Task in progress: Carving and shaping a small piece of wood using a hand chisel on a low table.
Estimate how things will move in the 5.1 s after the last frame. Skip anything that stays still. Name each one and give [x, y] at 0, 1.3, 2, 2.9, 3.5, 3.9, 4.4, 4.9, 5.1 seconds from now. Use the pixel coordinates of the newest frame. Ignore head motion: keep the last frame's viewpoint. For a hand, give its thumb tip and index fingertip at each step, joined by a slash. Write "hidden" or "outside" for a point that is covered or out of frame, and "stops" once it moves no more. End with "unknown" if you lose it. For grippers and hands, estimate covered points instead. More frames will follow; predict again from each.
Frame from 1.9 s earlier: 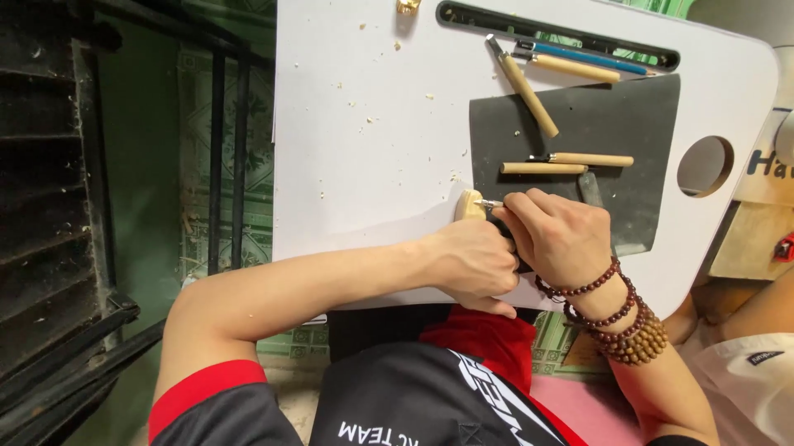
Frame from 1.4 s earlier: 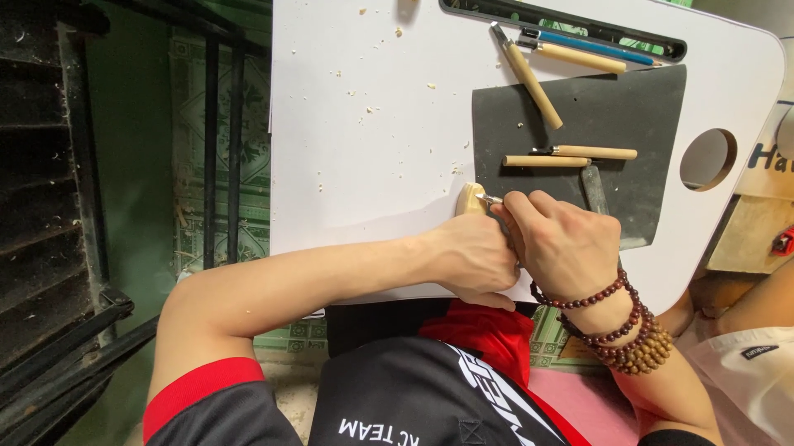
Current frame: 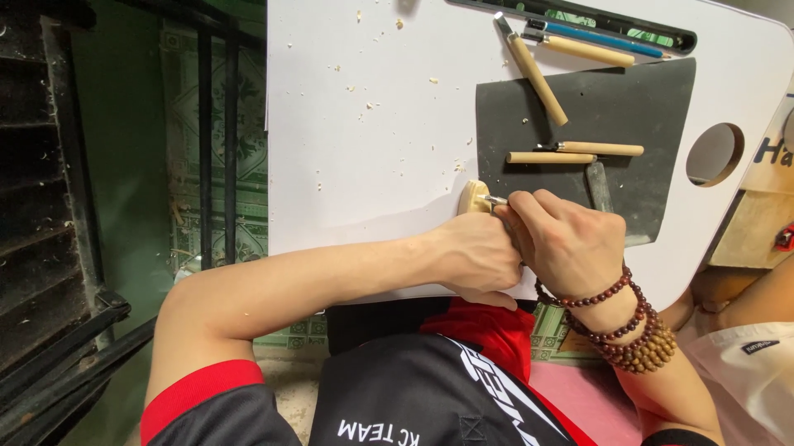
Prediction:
wooden-handled carving chisel: [500, 201] [503, 197] [500, 197] [502, 185] [500, 198] [496, 198] [510, 199] [496, 184] [505, 193]
right hand: [512, 203]/[521, 211] [517, 198]/[525, 206] [511, 200]/[521, 211] [513, 191]/[524, 204] [510, 198]/[523, 211] [509, 199]/[525, 215] [520, 200]/[529, 209] [503, 188]/[518, 199] [513, 196]/[521, 202]

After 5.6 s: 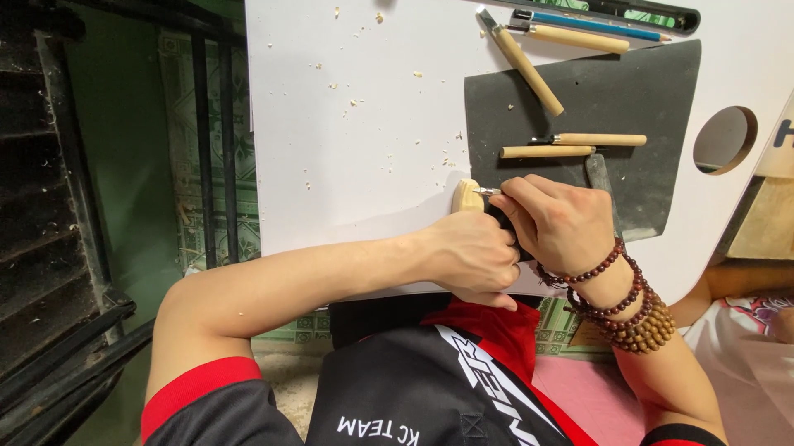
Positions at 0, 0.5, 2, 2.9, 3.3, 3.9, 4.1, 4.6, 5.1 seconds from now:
wooden-handled carving chisel: [494, 191] [494, 192] [494, 188] [493, 188] [489, 189] [490, 190] [484, 175] [491, 189] [485, 179]
right hand: [502, 195]/[509, 199] [503, 197]/[510, 200] [501, 192]/[513, 200] [502, 189]/[511, 196] [500, 191]/[516, 205] [501, 191]/[517, 204] [491, 180]/[510, 194] [502, 191]/[514, 199] [494, 180]/[509, 189]

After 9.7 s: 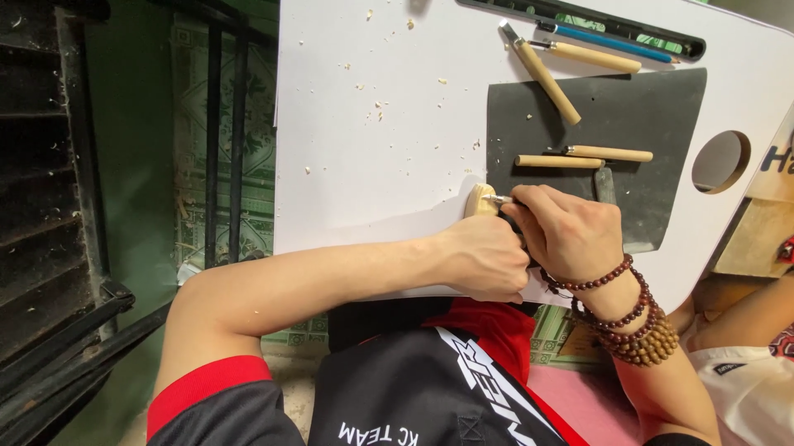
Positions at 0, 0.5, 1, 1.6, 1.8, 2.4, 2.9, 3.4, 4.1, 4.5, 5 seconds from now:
left hand: [520, 294]/[493, 272] [519, 294]/[495, 270] [521, 288]/[501, 270] [529, 269]/[509, 272] [542, 286]/[518, 273] [548, 294]/[516, 274] [546, 297]/[516, 274] stops

